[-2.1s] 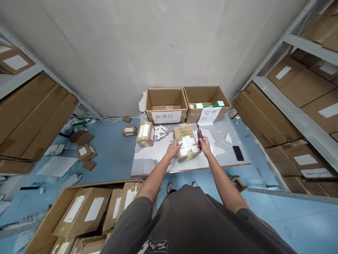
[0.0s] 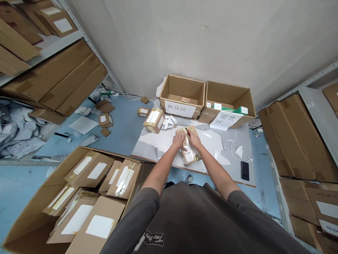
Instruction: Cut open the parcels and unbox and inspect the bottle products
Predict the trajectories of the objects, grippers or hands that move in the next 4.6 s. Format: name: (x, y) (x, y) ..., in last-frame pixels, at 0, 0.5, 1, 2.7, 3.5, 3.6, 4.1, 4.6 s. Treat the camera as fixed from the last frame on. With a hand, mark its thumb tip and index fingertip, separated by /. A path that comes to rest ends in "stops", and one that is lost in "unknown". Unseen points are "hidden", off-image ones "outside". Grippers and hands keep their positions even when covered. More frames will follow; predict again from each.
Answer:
red and black utility knife: (189, 133) (188, 133) (188, 132) (189, 137) (192, 147) (193, 149) (196, 159) (200, 167)
right hand: (189, 137)/(189, 130) (188, 137)/(188, 131) (188, 135)/(188, 129) (188, 142)/(190, 134) (194, 153)/(193, 145) (194, 155)/(194, 147) (198, 166)/(197, 155) (203, 177)/(200, 164)

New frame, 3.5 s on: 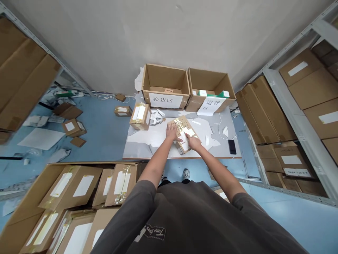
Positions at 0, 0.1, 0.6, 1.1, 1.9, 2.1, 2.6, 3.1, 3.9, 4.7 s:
taped cardboard parcel with white labels: (183, 134) (184, 134) (183, 134) (184, 135) (185, 135) (185, 135) (183, 136) (177, 138) stops
red and black utility knife: (187, 136) (188, 138) (193, 146) (198, 153) (216, 145) (217, 144) (215, 143) (214, 141) (208, 143) (202, 141)
left hand: (182, 142)/(176, 124) (182, 142)/(176, 124) (182, 141)/(175, 123) (183, 141)/(176, 124) (182, 141)/(182, 131) (180, 146)/(188, 135) (182, 148)/(188, 135) (187, 147)/(182, 134) (188, 149)/(186, 136) (191, 148)/(188, 135)
right hand: (189, 141)/(187, 134) (191, 143)/(188, 135) (195, 152)/(192, 143) (202, 160)/(197, 150) (216, 148)/(216, 140) (217, 147)/(218, 139) (216, 146)/(216, 139) (215, 143)/(214, 136) (208, 144)/(209, 138) (203, 141)/(200, 139)

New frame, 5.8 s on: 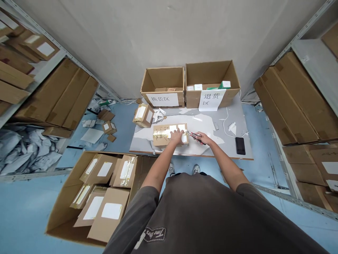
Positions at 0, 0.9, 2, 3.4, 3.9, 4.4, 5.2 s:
red and black utility knife: (196, 137) (195, 137) (195, 142) (201, 128) (198, 126) (193, 138) (192, 136)
left hand: (184, 145)/(183, 132) (184, 146)/(183, 133) (184, 146)/(183, 133) (180, 136)/(184, 125) (179, 135)/(183, 124) (180, 134)/(181, 126) (179, 135)/(182, 128)
right hand: (195, 137)/(194, 135) (195, 138)/(194, 136) (195, 142)/(194, 139) (201, 130)/(200, 129) (194, 132)/(198, 128) (192, 140)/(195, 140) (194, 138)/(196, 137)

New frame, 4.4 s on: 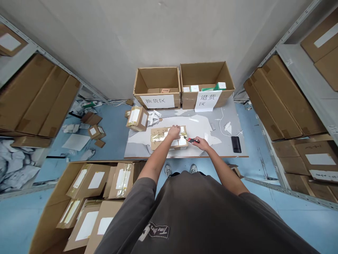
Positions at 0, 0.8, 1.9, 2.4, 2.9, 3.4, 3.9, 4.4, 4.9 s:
red and black utility knife: (193, 140) (192, 138) (199, 135) (194, 124) (193, 127) (194, 131) stops
left hand: (179, 137)/(180, 129) (178, 138)/(181, 130) (178, 139)/(180, 135) (175, 149)/(176, 135) (172, 153)/(178, 133) (180, 142)/(172, 127) (174, 145)/(177, 131) (177, 134)/(170, 125) (170, 141)/(177, 134)
right hand: (192, 143)/(195, 142) (193, 141)/(195, 140) (198, 139)/(202, 137) (194, 125)/(192, 126) (194, 125)/(191, 127) (194, 128)/(191, 131) stops

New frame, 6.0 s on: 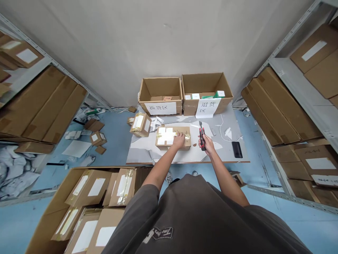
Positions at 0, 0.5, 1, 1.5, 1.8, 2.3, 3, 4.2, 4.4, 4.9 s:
red and black utility knife: (202, 137) (204, 139) (198, 140) (198, 138) (197, 140) (201, 142) (203, 134) (198, 138) (197, 142) (195, 139)
left hand: (186, 148)/(186, 137) (186, 148)/(186, 135) (185, 148)/(186, 135) (185, 148)/(186, 136) (185, 148)/(186, 136) (185, 148)/(186, 137) (182, 139)/(184, 132) stops
right hand: (203, 134)/(199, 137) (205, 136)/(203, 139) (196, 138)/(199, 140) (197, 139)/(199, 140) (197, 140)/(198, 142) (200, 141)/(202, 144) (205, 134)/(201, 133) (198, 141)/(199, 140) (198, 146)/(197, 143) (197, 143)/(197, 140)

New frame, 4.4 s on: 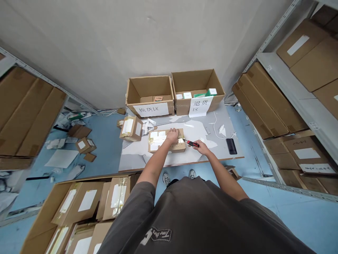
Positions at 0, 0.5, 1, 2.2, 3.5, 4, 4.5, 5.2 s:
red and black utility knife: (192, 143) (190, 140) (192, 138) (195, 132) (210, 144) (210, 143) (209, 147) (209, 147)
left hand: (176, 140)/(178, 130) (177, 141)/(178, 132) (176, 142)/(177, 133) (176, 143)/(177, 134) (175, 143)/(176, 134) (174, 144)/(172, 136) (160, 155)/(160, 142) (160, 155)/(161, 148)
right hand: (193, 147)/(192, 144) (192, 144)/(192, 141) (195, 141)/(193, 138) (195, 132)/(195, 131) (209, 141)/(211, 144) (209, 142)/(209, 141) (177, 150)/(177, 138) (179, 149)/(179, 148)

